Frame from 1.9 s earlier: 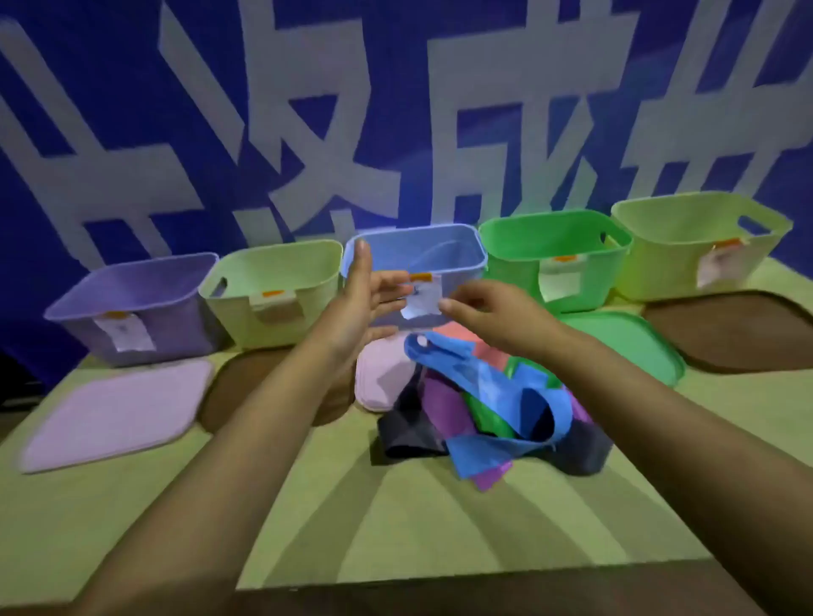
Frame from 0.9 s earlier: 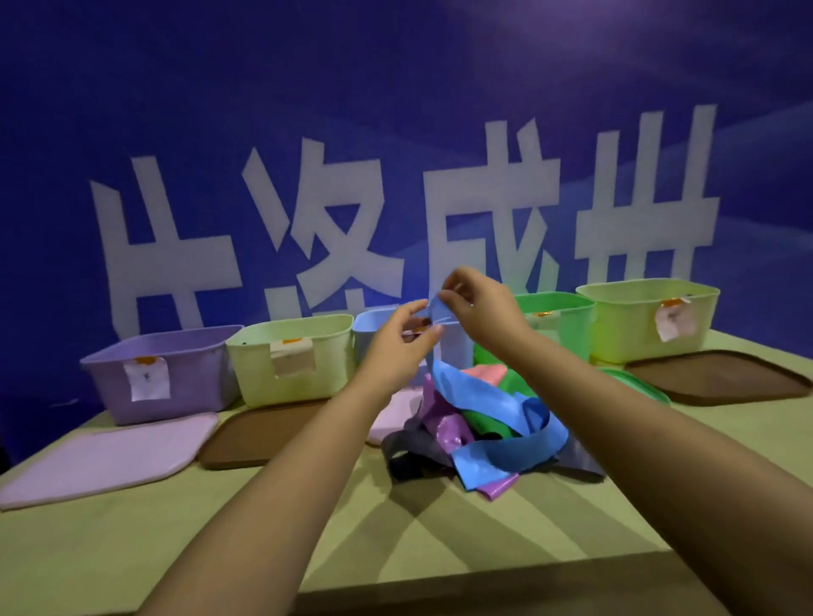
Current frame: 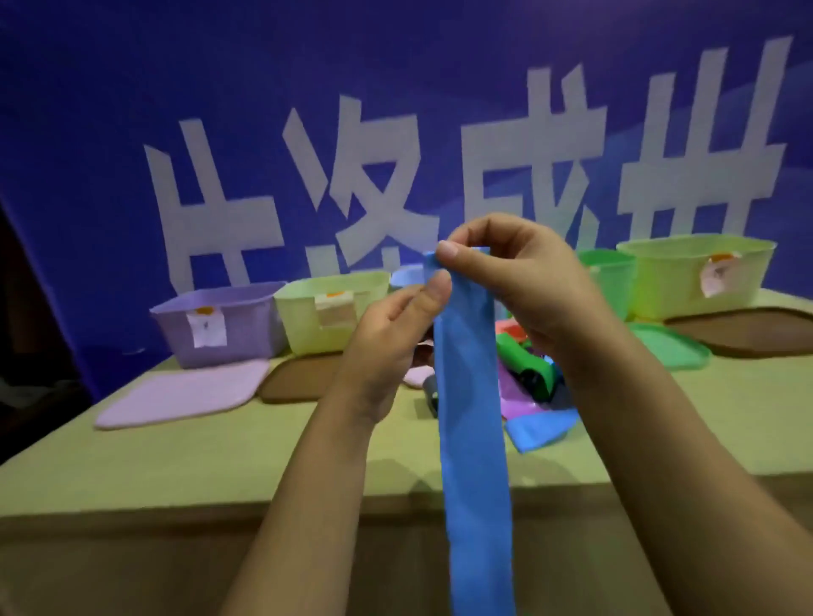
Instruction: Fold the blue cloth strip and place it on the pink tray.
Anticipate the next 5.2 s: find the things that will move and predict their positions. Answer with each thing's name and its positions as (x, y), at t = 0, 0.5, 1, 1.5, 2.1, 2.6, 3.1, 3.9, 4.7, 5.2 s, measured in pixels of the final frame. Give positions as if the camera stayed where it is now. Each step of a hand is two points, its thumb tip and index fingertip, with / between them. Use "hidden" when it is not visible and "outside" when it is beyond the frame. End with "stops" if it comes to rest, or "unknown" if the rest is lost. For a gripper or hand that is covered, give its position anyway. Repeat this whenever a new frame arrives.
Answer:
blue cloth strip: (473, 438) (436, 463) (448, 446) (438, 448) (418, 447) (424, 446) (443, 457) (435, 415) (403, 416) (422, 430)
blue cloth strip: (546, 425) (546, 425) (546, 425) (546, 425) (546, 425) (546, 425) (547, 374) (537, 239) (443, 445) (466, 460)
left hand: (460, 273)/(473, 295) (450, 357)/(458, 376) (457, 358)/(491, 382) (442, 319)/(484, 353) (415, 316)/(437, 322) (402, 330)/(447, 353) (414, 335)/(467, 361) (407, 303)/(443, 316) (397, 327)/(447, 323) (435, 348)/(459, 330)
right hand: (432, 252)/(443, 254) (437, 363)/(413, 401) (439, 438)/(421, 453) (423, 473)/(410, 514) (417, 536)/(419, 576) (504, 437)/(490, 418) (523, 394)/(516, 383) (548, 91)/(534, 127) (435, 367)/(444, 372) (444, 379)/(461, 376)

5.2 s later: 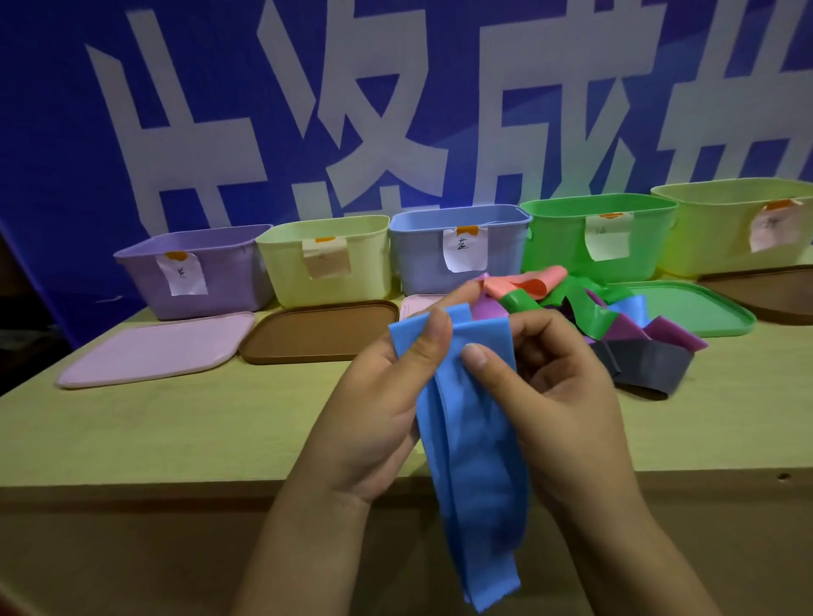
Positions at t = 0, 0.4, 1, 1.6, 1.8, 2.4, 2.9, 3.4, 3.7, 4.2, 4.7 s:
blue cloth strip: (432, 425) (437, 448) (456, 497) (486, 464) (485, 455) (456, 503) (449, 475) (453, 462) (433, 465) (430, 462) (413, 416)
blue cloth strip: (485, 457) (484, 473) (492, 466) (491, 464) (489, 455) (460, 503) (451, 475) (455, 462) (434, 466) (431, 462) (414, 417)
left hand: (451, 314)/(482, 288) (464, 336)/(458, 333) (432, 344)/(444, 344) (441, 344)/(468, 340) (470, 368)/(474, 345) (469, 366)/(478, 312) (473, 338)/(508, 305) (455, 307)/(505, 300) (409, 270)/(463, 256) (416, 277)/(458, 289) (404, 252)/(448, 269)
right hand: (461, 354)/(482, 350) (474, 354)/(492, 330) (500, 350)/(496, 343) (494, 347)/(501, 350) (495, 350)/(503, 350) (447, 363)/(485, 342) (455, 398)/(389, 440) (434, 394)/(389, 426) (407, 432)/(379, 469) (416, 447)/(402, 475) (410, 525)/(401, 560)

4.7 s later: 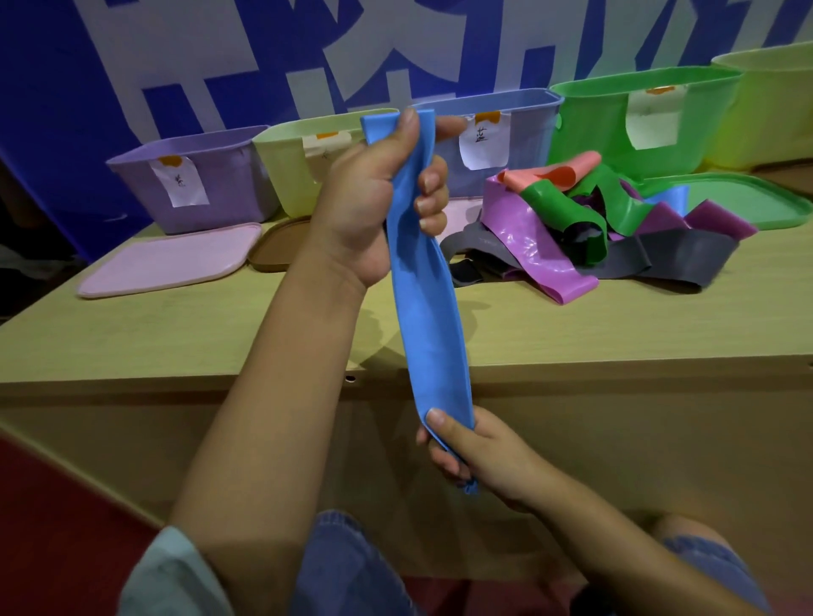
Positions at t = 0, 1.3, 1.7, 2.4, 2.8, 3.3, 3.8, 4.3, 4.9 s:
blue cloth strip: (427, 305) (475, 329) (477, 331) (482, 320) (487, 317) (471, 389) (460, 360) (452, 368) (456, 358)
blue cloth strip: (428, 305) (476, 330) (478, 332) (483, 320) (489, 317) (471, 389) hidden hidden hidden
blue cloth strip: (669, 198) (669, 198) (673, 188) outside outside (495, 215) (506, 311) (514, 315) (523, 338)
left hand: (414, 116)/(465, 135) (477, 186)/(514, 199) (479, 188)/(518, 201) (485, 185)/(520, 196) (472, 164)/(504, 169) (421, 132)/(515, 172) (491, 217)/(503, 203) (524, 240)/(526, 245) (499, 218)/(492, 239)
right hand: (424, 410)/(416, 440) (669, 182)/(682, 164) (660, 209)/(669, 186) outside outside (514, 232)/(513, 191) (511, 203)/(517, 166) (524, 198)/(537, 181) (534, 262)/(554, 245)

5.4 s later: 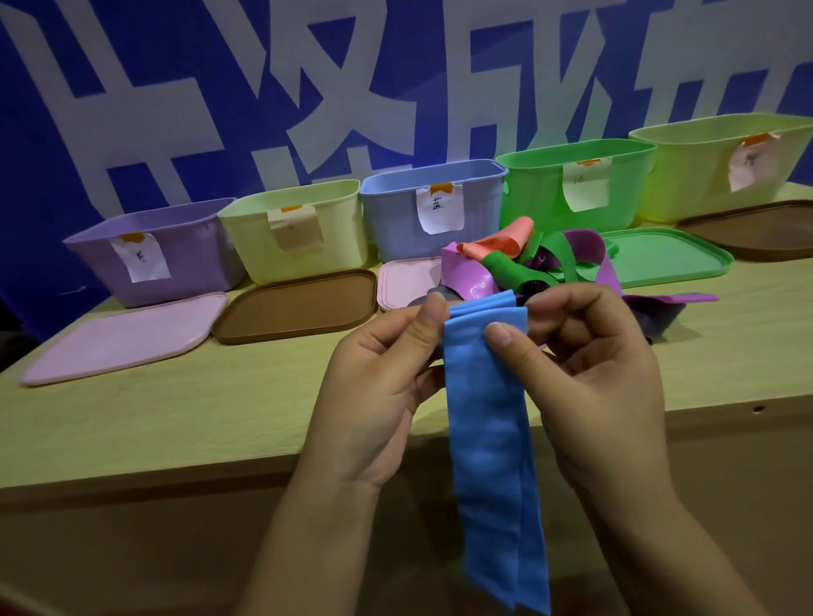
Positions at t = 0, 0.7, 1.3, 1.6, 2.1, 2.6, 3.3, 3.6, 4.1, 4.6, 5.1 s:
blue cloth strip: (523, 457) (483, 453) (454, 463) (464, 460) (463, 470) (468, 461) (450, 472) (452, 490) (419, 433) (415, 421) (415, 425)
blue cloth strip: (489, 451) (485, 453) (454, 463) (464, 460) (463, 470) (468, 461) (450, 472) (452, 490) (419, 433) (415, 421) (415, 425)
left hand: (441, 307)/(478, 305) (463, 345)/(467, 308) (463, 370)/(471, 330) (448, 350)/(456, 311) (446, 346)/(457, 318) (455, 377)/(453, 349) (479, 358)/(453, 300) (464, 359)/(514, 333) (413, 259)/(448, 289) (406, 232)/(441, 266) (386, 226)/(422, 252)
right hand: (482, 329)/(525, 310) (473, 336)/(512, 308) (468, 360)/(472, 333) (467, 347)/(474, 329) (464, 353)/(472, 341) (472, 359)/(476, 348) (457, 344)/(484, 326) (436, 331)/(478, 316) (406, 411)/(382, 412) (441, 388)/(413, 368) (440, 426)/(461, 407)

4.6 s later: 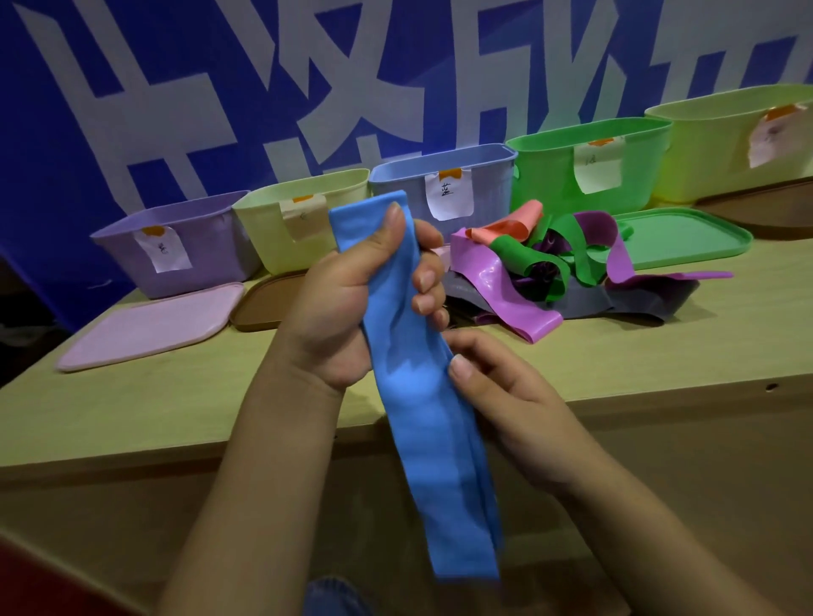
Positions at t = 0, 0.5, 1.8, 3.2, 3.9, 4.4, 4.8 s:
blue cloth strip: (419, 394) (420, 399) (410, 373) (400, 366) (374, 373) (382, 381) (397, 334)
blue cloth strip: (419, 394) (420, 399) (410, 373) (400, 366) (374, 373) (382, 381) (397, 334)
left hand: (409, 212)/(442, 245) (390, 208)/(425, 232) (367, 198)/(406, 222) (373, 199)/(397, 231) (378, 224)/(393, 268) (349, 229)/(411, 248) (405, 340)/(405, 317)
right hand: (445, 363)/(418, 345) (445, 400)/(464, 381) (433, 408)/(432, 392) (409, 481)/(406, 502) (430, 328)/(433, 295) (358, 252)/(354, 260) (369, 183)/(373, 187)

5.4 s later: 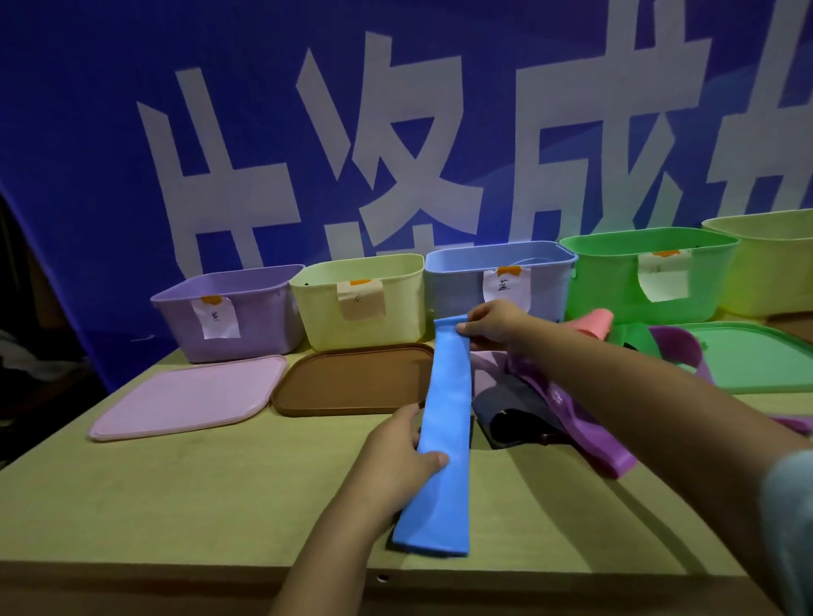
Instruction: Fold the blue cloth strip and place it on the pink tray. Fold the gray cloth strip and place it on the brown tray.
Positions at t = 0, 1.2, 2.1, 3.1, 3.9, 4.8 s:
blue cloth strip: (445, 432) (478, 435) (484, 440) (522, 586) stops
blue cloth strip: (445, 432) (478, 435) (484, 440) (522, 586) stops
gray cloth strip: (514, 409) (514, 409) (598, 267) (686, 566) (529, 569) (588, 569)
left hand: (449, 447)/(418, 394) (484, 442)/(456, 415) (521, 399)/(497, 442) (588, 348)/(606, 316) (482, 331)/(553, 358) (551, 371)/(598, 393)
right hand: (456, 331)/(459, 330) (460, 324)/(475, 313) (573, 225)/(590, 212) (587, 355)/(560, 407) outside (693, 473)/(685, 458)

